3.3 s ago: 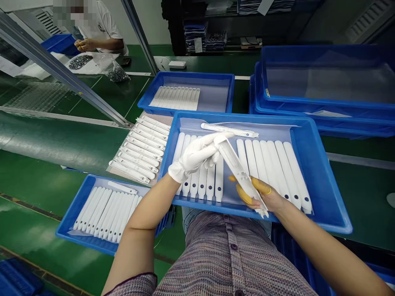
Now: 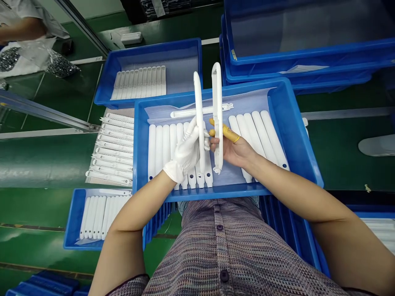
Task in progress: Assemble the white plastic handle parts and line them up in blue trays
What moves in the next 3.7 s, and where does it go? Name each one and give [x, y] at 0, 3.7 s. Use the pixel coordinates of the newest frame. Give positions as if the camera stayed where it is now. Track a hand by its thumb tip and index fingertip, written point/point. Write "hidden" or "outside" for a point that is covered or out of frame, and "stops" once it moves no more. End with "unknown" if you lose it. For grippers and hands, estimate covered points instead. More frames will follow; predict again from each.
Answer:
white plastic handle part: [199, 122] [168, 112]
white plastic handle part: [218, 118] [201, 132]
left hand: [200, 123]/[205, 123] [171, 109]/[157, 92]
right hand: [216, 125]/[211, 123] [213, 143]/[204, 136]

